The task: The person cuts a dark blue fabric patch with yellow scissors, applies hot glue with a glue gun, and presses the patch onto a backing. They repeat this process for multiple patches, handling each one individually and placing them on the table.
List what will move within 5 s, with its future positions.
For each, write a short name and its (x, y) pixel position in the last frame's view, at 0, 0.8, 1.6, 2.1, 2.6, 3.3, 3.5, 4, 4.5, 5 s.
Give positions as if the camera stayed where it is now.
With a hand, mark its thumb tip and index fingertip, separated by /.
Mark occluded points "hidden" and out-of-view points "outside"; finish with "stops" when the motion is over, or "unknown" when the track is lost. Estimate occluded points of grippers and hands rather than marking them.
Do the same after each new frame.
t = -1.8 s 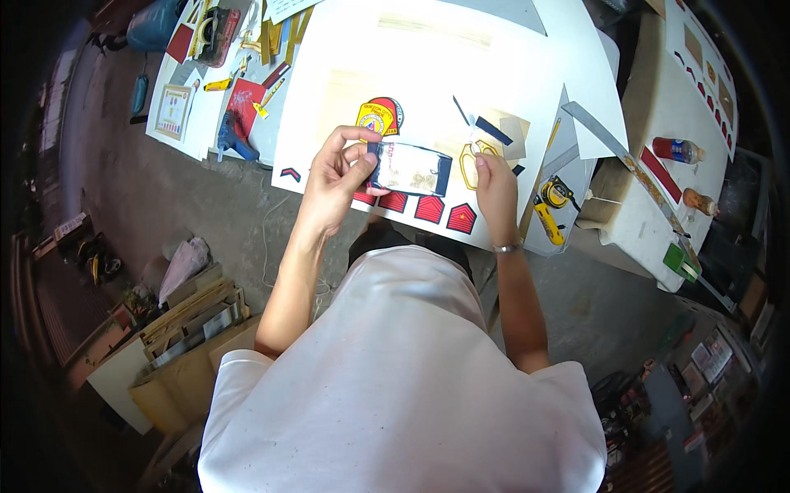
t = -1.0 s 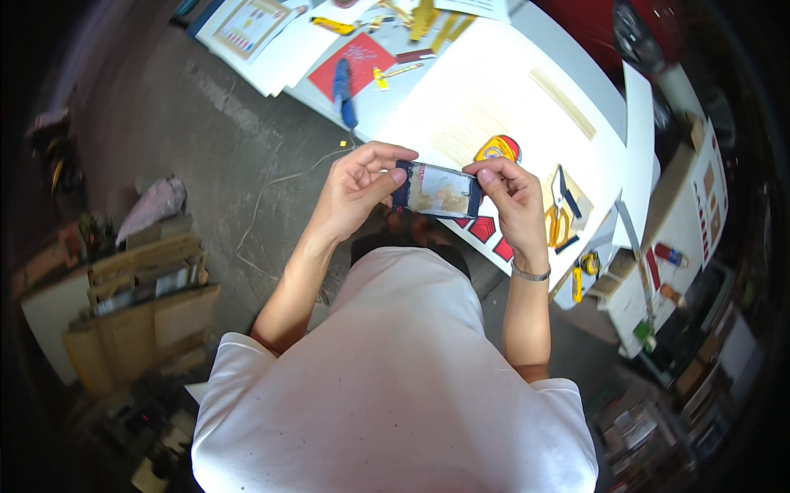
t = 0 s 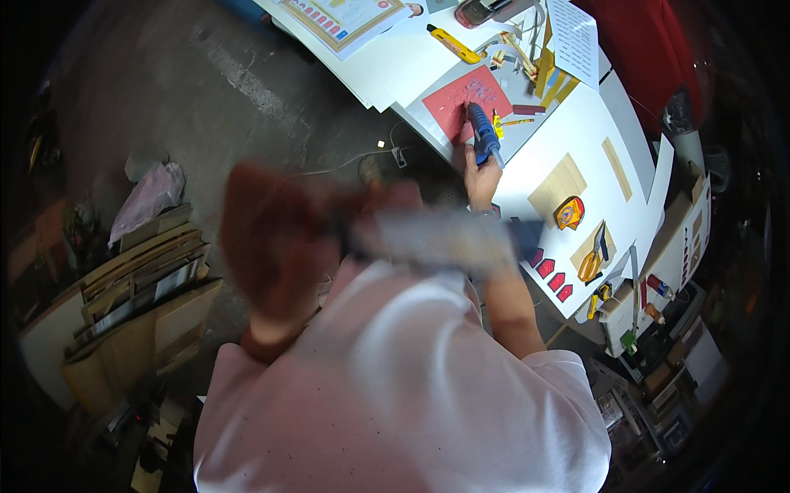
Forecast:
dark blue fabric patch: (438, 240) (402, 124) (403, 135) (406, 134) (409, 133) (387, 120) (364, 113) (413, 145) (467, 216) (465, 251)
blue hot glue gun: (484, 133) (492, 163) (484, 165) (493, 168) (497, 168) (499, 168) (498, 135) (483, 125) (501, 134) (501, 134)
left hand: (332, 237)/(336, 184) (374, 120)/(370, 121) (384, 129)/(375, 124) (379, 130)/(371, 124) (378, 132)/(369, 123) (345, 117)/(339, 111) (322, 111)/(317, 105) (365, 136)/(361, 113) (426, 187)/(432, 177) (454, 217)/(448, 214)
right hand: (468, 146)/(474, 152) (488, 194)/(472, 184) (477, 200)/(467, 186) (484, 200)/(478, 184) (487, 199)/(481, 186) (490, 197)/(488, 184) (482, 153)/(486, 149) (465, 143)/(485, 140) (532, 199)/(508, 210) (513, 233)/(500, 243)

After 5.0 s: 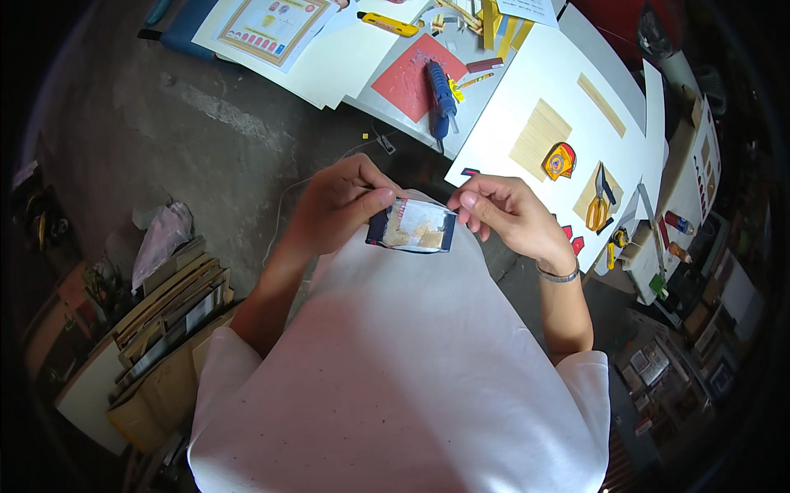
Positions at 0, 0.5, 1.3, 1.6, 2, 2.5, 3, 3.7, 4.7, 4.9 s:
dark blue fabric patch: (413, 226) (419, 238) (416, 249) stops
left hand: (389, 195)/(384, 193) (392, 210)/(387, 210) (393, 233)/(398, 225) (404, 237)/(406, 243) (404, 240)/(406, 241) (400, 243)/(403, 243) (395, 233)/(400, 235) (388, 233)/(398, 226) (393, 237)/(387, 231) (393, 236)/(386, 231)
right hand: (464, 195)/(457, 209) (446, 218)/(448, 235) (443, 236)/(446, 236) (444, 238)/(447, 239) (429, 239)/(433, 236) (433, 243)/(439, 247) (437, 240)/(439, 237) (447, 242)/(446, 240) stops

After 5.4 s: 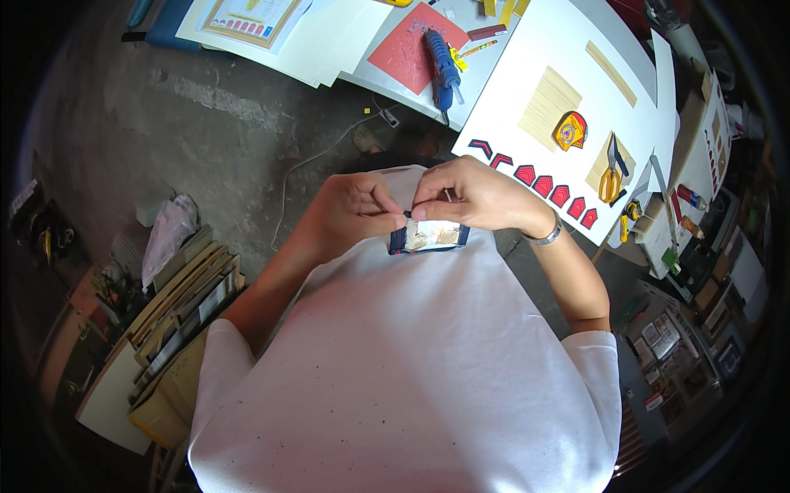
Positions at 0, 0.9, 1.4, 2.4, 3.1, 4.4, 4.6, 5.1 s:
dark blue fabric patch: (430, 234) (432, 237) (443, 143) (502, 143) (535, 124) (531, 115) stops
left hand: (399, 222)/(390, 218) (399, 229)/(392, 222) (412, 198)/(400, 207) (474, 148)/(470, 128) (525, 125)/(519, 122) (523, 103)/(538, 106) stops
right hand: (422, 215)/(427, 209) (461, 230)/(462, 222) (555, 139)/(536, 141) (532, 145)/(529, 150) (549, 142)/(545, 145) (520, 127)/(537, 120) (520, 126)/(539, 120) (523, 128)/(543, 120)

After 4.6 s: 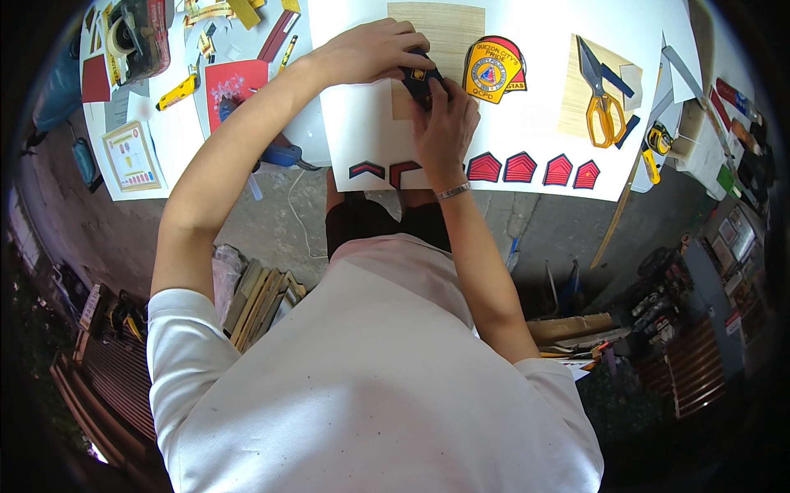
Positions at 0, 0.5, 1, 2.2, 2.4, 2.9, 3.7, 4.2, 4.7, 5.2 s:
dark blue fabric patch: (422, 80) (422, 81) (422, 79) (365, 255) (308, 311) (212, 268) (130, 219) (98, 225) (89, 273) (90, 280)
strip of masking tape: hidden hidden hidden hidden hidden hidden hidden (109, 204) (97, 286) (93, 283)
left hand: (398, 75)/(429, 62) (398, 78)/(431, 65) (398, 60)/(381, 52) (305, 250)/(308, 202) (260, 305)/(277, 266) (206, 277)/(203, 272) (118, 218)/(120, 205) (97, 230)/(98, 226) (91, 271)/(91, 265) (91, 282)/(91, 275)
right hand: (415, 104)/(435, 81) (420, 105)/(439, 79) (416, 99)/(443, 74) (397, 265)/(391, 285) (345, 305)/(327, 333) (192, 114)/(204, 117) (166, 29)/(172, 24) (110, 213)/(107, 194) (96, 293)/(101, 287) (101, 293)/(102, 291)

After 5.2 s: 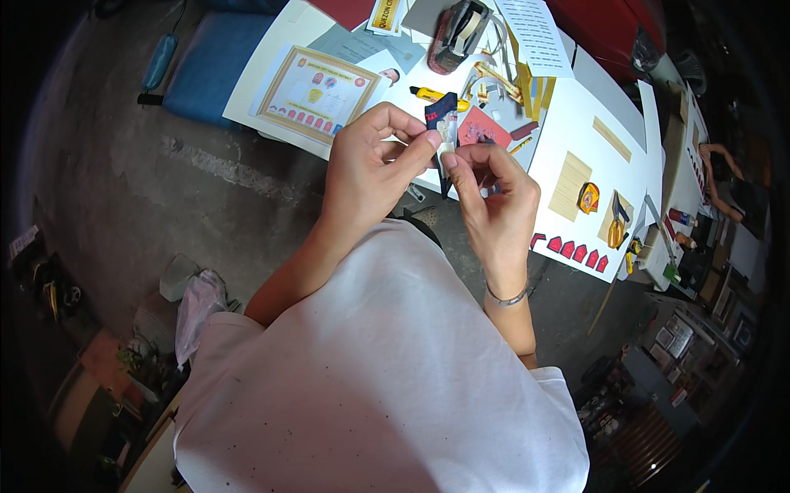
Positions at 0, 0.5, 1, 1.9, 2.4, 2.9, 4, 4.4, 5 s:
dark blue fabric patch: (443, 136) (446, 127) (442, 114) (454, 132) (449, 139) (431, 143) (350, 121) (343, 102) (362, 84)
strip of masking tape: (446, 142) (444, 130) (430, 116) (447, 142) (444, 152) (432, 157) hidden hidden hidden
strip of masking tape: hidden hidden hidden hidden hidden hidden hidden (468, 58) (361, 101)
left hand: (431, 138)/(423, 132) (427, 132)/(421, 124) (417, 114)/(413, 112) (448, 142)/(446, 128) (434, 151)/(433, 140) (427, 162)/(428, 152) (323, 114)/(339, 111) (317, 98)/(324, 98) (350, 84)/(346, 89)
right hand: (448, 161)/(462, 162) (445, 151)/(458, 152) (497, 142)/(521, 135) (458, 152)/(454, 146) (451, 159)/(449, 154) (445, 161)/(439, 166) (467, 52)/(463, 55) (469, 66)/(471, 69) (364, 98)/(371, 101)

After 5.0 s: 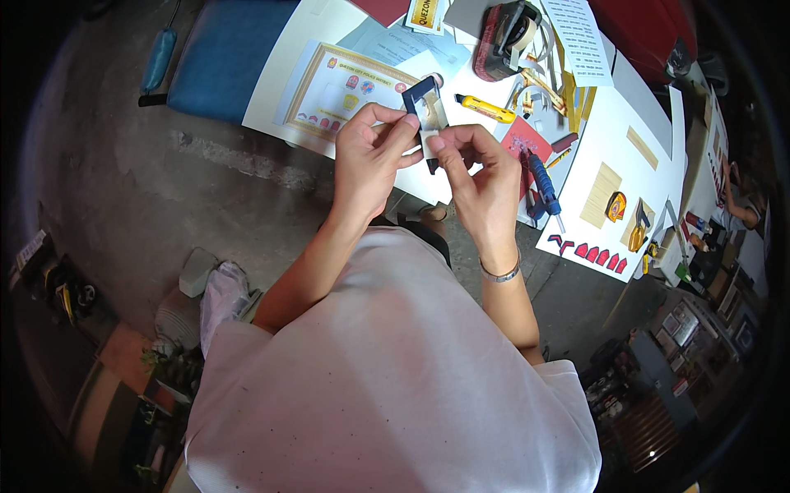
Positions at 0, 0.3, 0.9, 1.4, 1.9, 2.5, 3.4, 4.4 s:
dark blue fabric patch: (427, 118) (430, 122) (434, 124) (434, 116) (433, 122) (444, 127) (462, 159) (533, 232)
strip of masking tape: (430, 143) (430, 144) (433, 139) (428, 126) (425, 134) (437, 138) (454, 167) hidden
left hand: (413, 118)/(407, 122) (416, 123)/(412, 127) (418, 130)/(417, 130) (416, 127)/(414, 129) (405, 129)/(399, 135) (437, 137)/(436, 134) (420, 149)/(421, 141) (521, 205)/(516, 200)
right hand: (434, 142)/(440, 143) (434, 143)/(441, 144) (437, 141)/(450, 143) (432, 141)/(462, 143) (438, 154)/(451, 137) (444, 154)/(444, 145) (455, 175)/(455, 170) (552, 257)/(551, 240)

